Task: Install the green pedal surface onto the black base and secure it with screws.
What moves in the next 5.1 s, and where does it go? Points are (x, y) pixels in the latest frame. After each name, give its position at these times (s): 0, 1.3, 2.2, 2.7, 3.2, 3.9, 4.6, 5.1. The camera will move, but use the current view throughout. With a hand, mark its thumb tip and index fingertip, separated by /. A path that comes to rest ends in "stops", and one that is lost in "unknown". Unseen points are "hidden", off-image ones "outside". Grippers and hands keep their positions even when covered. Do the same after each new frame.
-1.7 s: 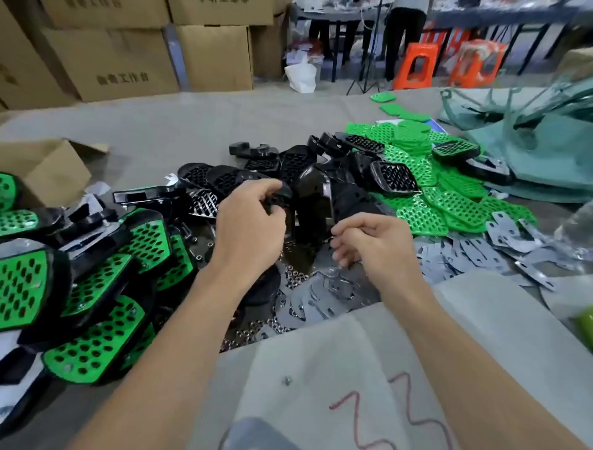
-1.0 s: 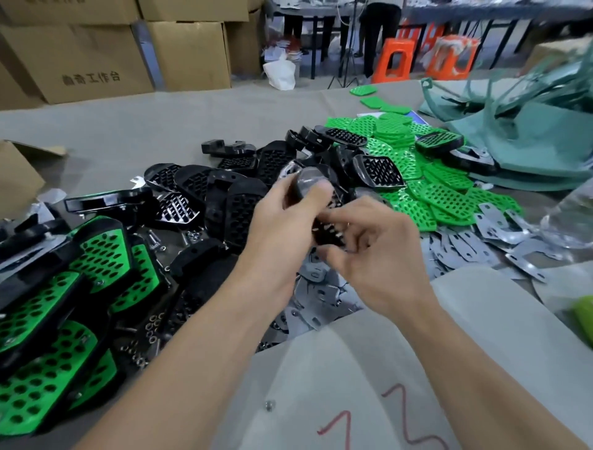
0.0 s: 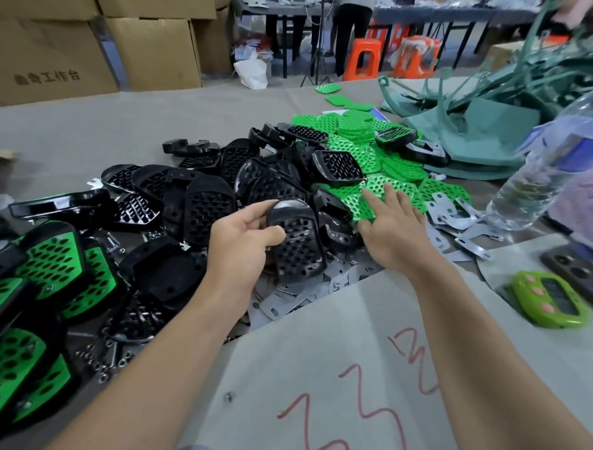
black perforated pedal base: (296, 241) (292, 247) (275, 220) (276, 216) (279, 212) (275, 215) (286, 219) (279, 223)
green perforated pedal surface: (363, 202) (305, 224) (327, 209) (287, 220) (291, 214) (285, 213) (295, 222) (287, 227)
left hand: (279, 238)/(283, 205) (264, 210)/(287, 207) (253, 210)/(268, 196) (243, 203)/(262, 195) (243, 204)/(259, 191) (241, 202)/(259, 198) (255, 203)/(271, 188) (270, 222)/(271, 191)
right hand: (361, 219)/(363, 188) (309, 202)/(303, 207) (343, 208)/(339, 185) (302, 230)/(313, 233) (306, 223)/(318, 227) (314, 235)/(295, 196) (295, 215)/(304, 195) (290, 223)/(293, 215)

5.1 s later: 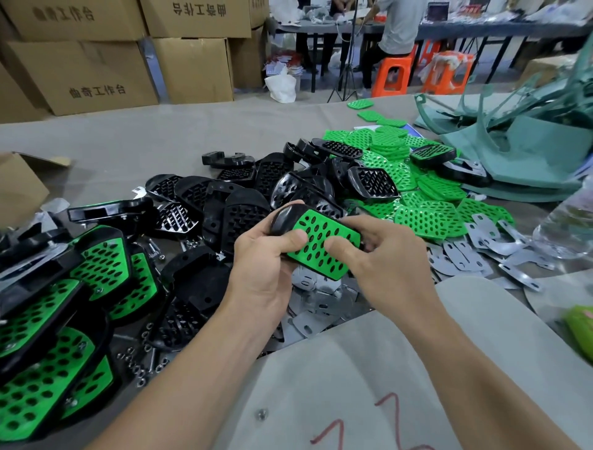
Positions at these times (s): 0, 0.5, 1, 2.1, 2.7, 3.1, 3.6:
black perforated pedal base: (315, 239) (328, 246) (336, 248) (338, 262) (304, 236) (321, 290) (322, 283)
green perforated pedal surface: (323, 243) (336, 249) (341, 245) (339, 254) (302, 226) (321, 278) (324, 273)
left hand: (305, 237)/(309, 207) (328, 225)/(333, 214) (333, 237)/(343, 232) (338, 231)/(344, 229) (296, 206)/(301, 212) (311, 234)/(317, 252) (326, 265)/(328, 250)
right hand: (327, 240)/(330, 232) (337, 246)/(342, 221) (349, 230)/(338, 221) (349, 232)/(341, 225) (381, 240)/(400, 260) (382, 274)/(379, 267) (355, 239)/(347, 240)

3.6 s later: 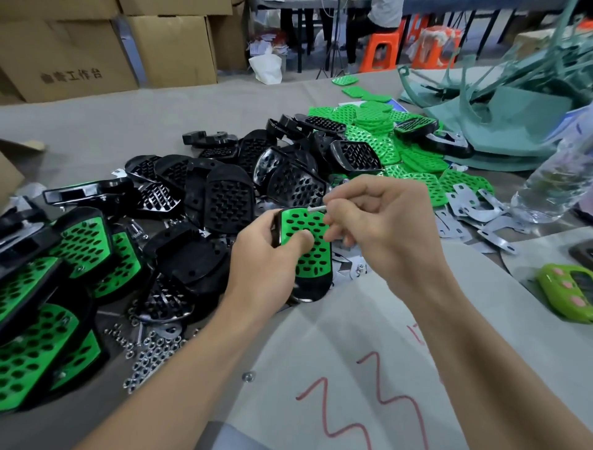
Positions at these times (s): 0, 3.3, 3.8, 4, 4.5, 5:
black perforated pedal base: (305, 253) (25, 109) (54, 110) (66, 111) (92, 113) (230, 166)
green perforated pedal surface: (307, 243) (17, 94) (48, 97) (59, 98) (87, 101) (229, 154)
bunch of silver screws: hidden hidden hidden hidden (183, 252) (309, 242)
left hand: (309, 235)/(310, 220) (6, 64)/(18, 79) unknown
right hand: (335, 207)/(327, 207) (142, 297)/(76, 224) unknown

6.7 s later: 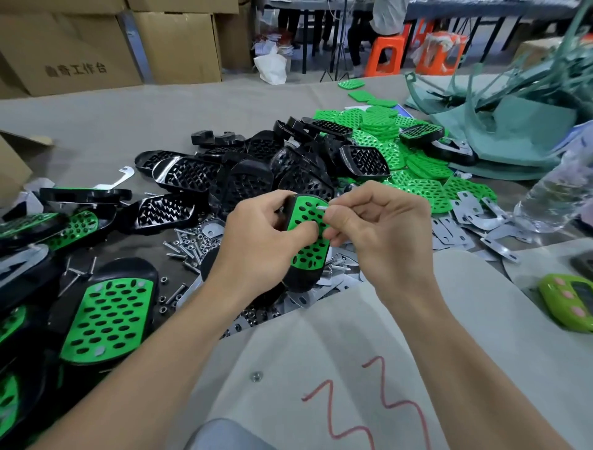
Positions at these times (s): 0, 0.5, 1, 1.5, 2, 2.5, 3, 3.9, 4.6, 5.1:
black perforated pedal base: (306, 241) (306, 242) (313, 241) (335, 254) (286, 231) (293, 221) (297, 205) (301, 207) (309, 206) (317, 200)
green perforated pedal surface: (309, 233) (310, 236) (319, 239) (337, 245) (287, 221) (293, 211) (296, 196) (300, 196) (313, 199) (321, 194)
silver screw: (322, 208) (322, 210) hidden hidden hidden hidden (290, 169) (296, 169) (314, 174) (326, 164)
silver screw: hidden hidden hidden hidden hidden hidden (331, 253) (340, 217) (306, 232) (312, 227)
left hand: (317, 225)/(318, 211) (317, 229)/(320, 215) (329, 232)/(328, 223) (336, 232)/(334, 182) (290, 192)/(294, 183) (289, 187)/(293, 179) (284, 239)/(293, 176) (276, 244)/(290, 173) (297, 249)/(302, 172) (291, 246)/(313, 167)
right hand: (329, 212)/(332, 214) (327, 219)/(330, 219) (328, 223)/(337, 223) (337, 212)/(326, 211) (347, 229)/(342, 237) (335, 258)/(332, 256) (334, 257)/(335, 257) (350, 220)/(349, 214) (315, 242)/(312, 237) (308, 243)/(335, 236)

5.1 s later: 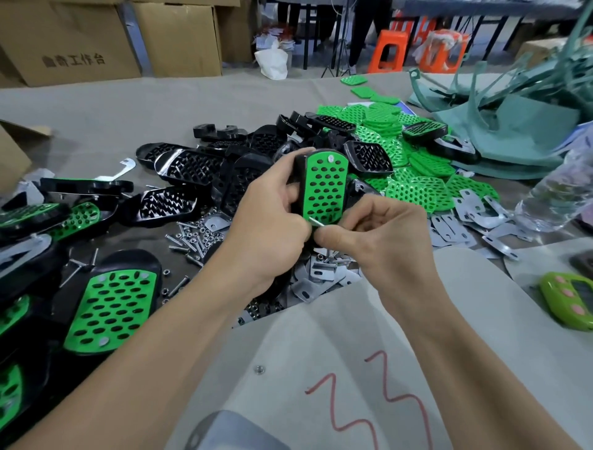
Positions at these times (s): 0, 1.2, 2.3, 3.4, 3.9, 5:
black perforated pedal base: (322, 195) (324, 208) (306, 199) (305, 195) (322, 201) (361, 241)
green perforated pedal surface: (325, 188) (326, 199) (308, 190) (307, 185) (324, 192) (362, 238)
silver screw: (331, 159) (335, 170) (313, 164) (311, 156) (329, 162) hidden
left hand: (294, 240)/(317, 162) (302, 228)/(310, 168) (294, 224)/(285, 163) (294, 218)/(289, 159) (307, 223)/(313, 169) (352, 212)/(350, 190)
right hand: (312, 237)/(339, 231) (355, 189)/(325, 186) (332, 224)/(331, 221) (322, 218)/(326, 218) (332, 219)/(324, 203) (389, 254)/(379, 233)

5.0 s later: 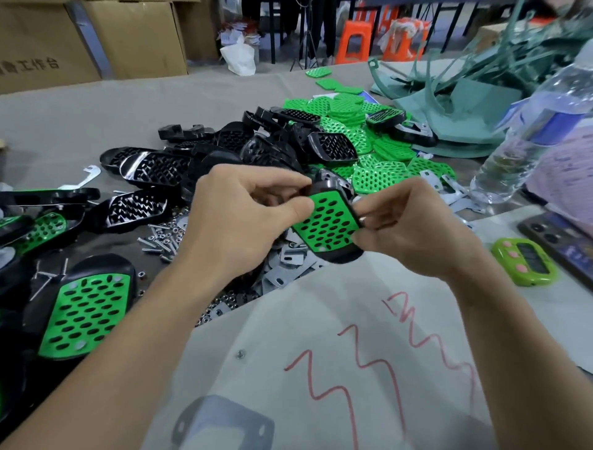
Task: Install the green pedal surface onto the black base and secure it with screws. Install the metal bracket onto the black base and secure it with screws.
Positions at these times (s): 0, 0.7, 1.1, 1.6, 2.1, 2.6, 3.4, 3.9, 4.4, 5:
black perforated pedal base: (328, 225) (380, 270) (403, 273) (411, 272) stops
U-shaped metal bracket: hidden hidden hidden (367, 226) (368, 210) (349, 198) (389, 222) (415, 273) (412, 276) (408, 277)
curved flat metal bracket: hidden hidden hidden hidden hidden (366, 227) (202, 418) stops
left hand: (313, 198)/(310, 177) (354, 286)/(346, 283) (390, 308)/(374, 276) (383, 301)/(380, 274) (373, 296)/(381, 281) (329, 231)/(330, 225) (365, 230)/(364, 217) (390, 271)/(390, 288) (387, 265)/(373, 288) (381, 274)/(377, 307)
right hand: (355, 235)/(340, 216) (434, 267)/(406, 242) (394, 217)/(383, 205) (386, 214)/(364, 213) (373, 207)/(367, 198) (364, 190)/(371, 190) (415, 197)/(420, 200) (429, 249)/(425, 250) (434, 253)/(430, 256) (415, 252)/(420, 252)

